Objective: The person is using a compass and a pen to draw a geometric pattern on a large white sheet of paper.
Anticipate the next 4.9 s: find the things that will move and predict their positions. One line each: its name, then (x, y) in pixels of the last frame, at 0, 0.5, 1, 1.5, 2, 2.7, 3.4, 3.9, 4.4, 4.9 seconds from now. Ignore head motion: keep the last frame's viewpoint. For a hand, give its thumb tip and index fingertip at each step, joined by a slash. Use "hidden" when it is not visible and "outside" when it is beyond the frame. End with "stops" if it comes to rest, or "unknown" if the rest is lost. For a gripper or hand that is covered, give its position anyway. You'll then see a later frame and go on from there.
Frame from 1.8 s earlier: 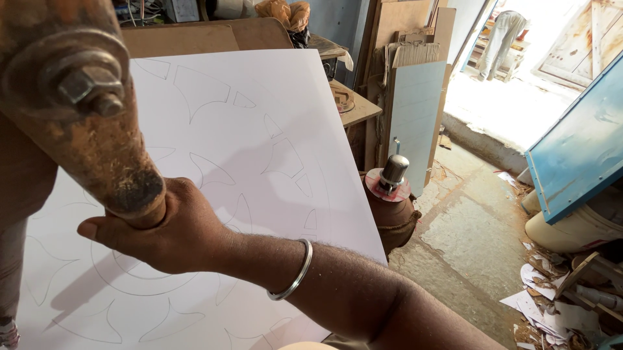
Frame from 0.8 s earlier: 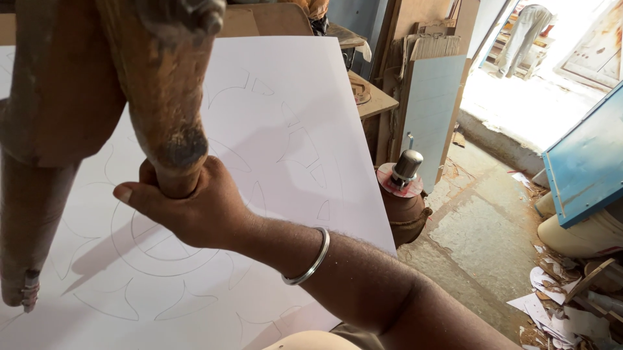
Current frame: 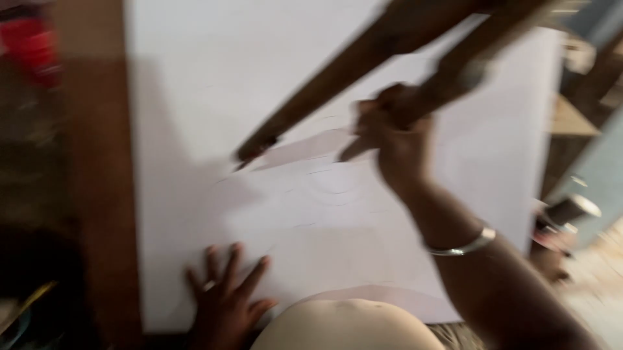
large wooden compass with red pen attached: (409, 44) (374, 46) (370, 66) (367, 78) (376, 78) (373, 85) (382, 79) (381, 80) (378, 70) (378, 72)
left hand: (272, 302)/(266, 254) (194, 210)/(172, 183) (246, 124)/(275, 97) (264, 67)/(309, 45) (278, 46)/(319, 48) (261, 18)/(303, 4) (312, 20)/(332, 36) (309, 13)/outside (291, 5)/(323, 13) (290, 13)/(316, 24)
right hand: (371, 108)/(378, 106) (360, 102)/(367, 111) (360, 115)/(369, 125) (368, 113)/(374, 127) (376, 118)/(380, 129) (381, 120)/(384, 133) (383, 122)/(387, 138) (381, 114)/(387, 122) (375, 116)/(376, 121) (370, 124)/(382, 135)

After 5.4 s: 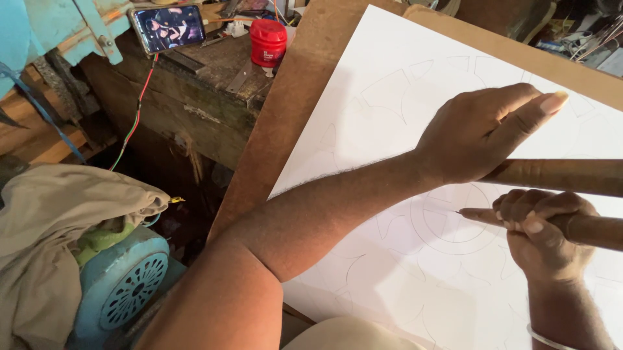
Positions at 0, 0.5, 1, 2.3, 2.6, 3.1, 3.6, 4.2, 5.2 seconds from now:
large wooden compass with red pen attached: (560, 175) (566, 172) (562, 176) (569, 190) (559, 183) (564, 182) (560, 194) (553, 194) (569, 193)
left hand: (549, 110)/(550, 111) (561, 87)/(577, 67) (554, 90)/(555, 82) (544, 96)/(553, 104) (512, 50)/(521, 73) (524, 72)/(552, 69) (514, 54)/(545, 62) (501, 73)/(534, 78) (498, 90)/(519, 106)
right hand: (532, 220)/(535, 226) (530, 208)/(536, 226) (537, 211)/(541, 231) (528, 214)/(533, 230) (531, 213)/(534, 227) (532, 212)/(536, 223) (527, 218)/(529, 228) (516, 217)/(519, 224) (530, 216)/(530, 225)

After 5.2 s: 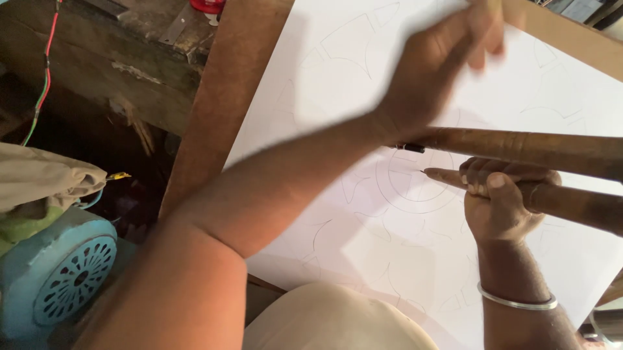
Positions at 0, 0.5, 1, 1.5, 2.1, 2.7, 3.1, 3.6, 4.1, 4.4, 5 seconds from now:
large wooden compass with red pen attached: (535, 149) (538, 140) (528, 151) (514, 159) (505, 162) (502, 163) (505, 167) (504, 166) (502, 168) (503, 168) (500, 178)
right hand: (496, 174)/(495, 183) (508, 175)/(512, 179) (479, 174)/(482, 183) (472, 180)/(475, 186) (458, 181)/(463, 188) (457, 185)/(464, 187) (457, 186)/(464, 189) (459, 183)/(464, 190) (458, 185)/(465, 190) (456, 187)/(461, 195) (458, 191)/(464, 199)

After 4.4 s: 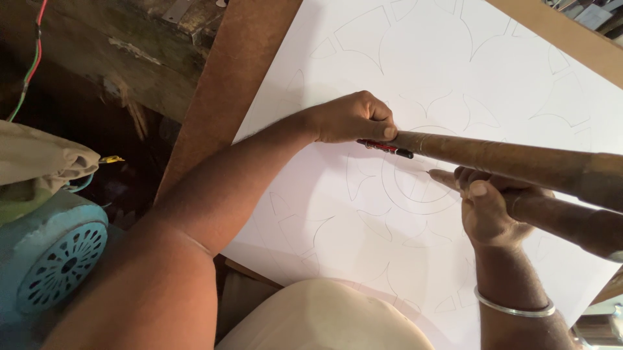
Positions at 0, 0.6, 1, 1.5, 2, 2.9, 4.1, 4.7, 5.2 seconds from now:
large wooden compass with red pen attached: (526, 164) (521, 175) (525, 174) (511, 203) (514, 212) (503, 167) (579, 123) (562, 148) (541, 128)
left hand: (399, 136)/(380, 146) (398, 144)/(382, 149) (400, 139)/(379, 148) (386, 172)/(370, 173) (384, 205)/(369, 202) (382, 198)/(369, 201) (335, 182)/(332, 172) (336, 188)/(334, 181) (338, 189)/(335, 180)
right hand: (475, 182)/(478, 191) (475, 187)/(480, 195) (475, 187)/(482, 195) (478, 200)/(478, 198) (480, 208)/(478, 203) (498, 191)/(474, 191) (523, 157)/(527, 167) (520, 164)/(519, 171) (495, 156)/(499, 160)

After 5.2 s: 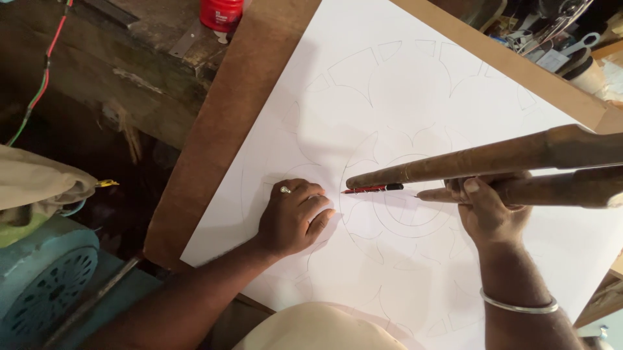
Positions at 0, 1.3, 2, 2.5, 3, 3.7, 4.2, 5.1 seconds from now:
large wooden compass with red pen attached: (506, 157) (535, 128) (558, 150) (578, 148) (600, 192) (592, 249) (563, 222) (540, 131)
left hand: (330, 213)/(327, 204) (328, 209)/(325, 203) (331, 210)/(328, 201) (355, 211)/(352, 201) (437, 228)/(449, 191) (453, 224)/(459, 201) (442, 204)/(435, 190) (436, 192)/(436, 177)
right hand: (470, 182)/(473, 186) (512, 168)/(505, 178) (517, 182)/(513, 191) (520, 177)/(524, 185) (500, 199)/(550, 220) (465, 212)/(507, 231) (429, 198)/(444, 196) (482, 223)/(499, 220)

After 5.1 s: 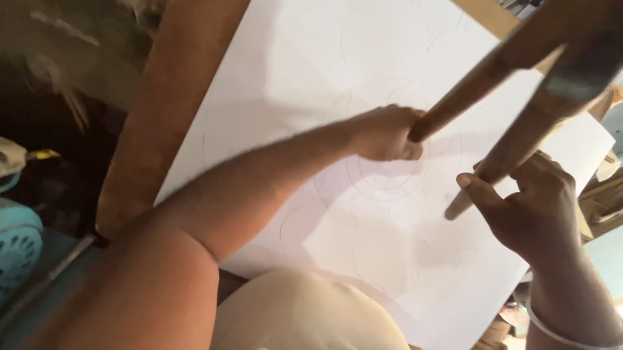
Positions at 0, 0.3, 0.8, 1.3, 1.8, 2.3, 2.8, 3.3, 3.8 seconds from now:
large wooden compass with red pen attached: (531, 87) (529, 158) (511, 220) (506, 261) (507, 264) (517, 252) (527, 237) (566, 212) (595, 182)
left hand: (421, 152)/(421, 137) (435, 159)/(434, 152) (424, 176)/(426, 178) (416, 183)/(425, 181) (416, 185)/(427, 181) (425, 179)/(434, 181) (436, 170)/(444, 174) (443, 158)/(445, 155) (449, 152)/(443, 142)
right hand: (465, 182)/(482, 179) (453, 190)/(461, 191) (428, 214)/(426, 206) (410, 229)/(415, 215) (412, 232)/(417, 217) (423, 237)/(428, 219) (445, 239)/(447, 230) (480, 225)/(481, 214) (503, 200)/(503, 185)

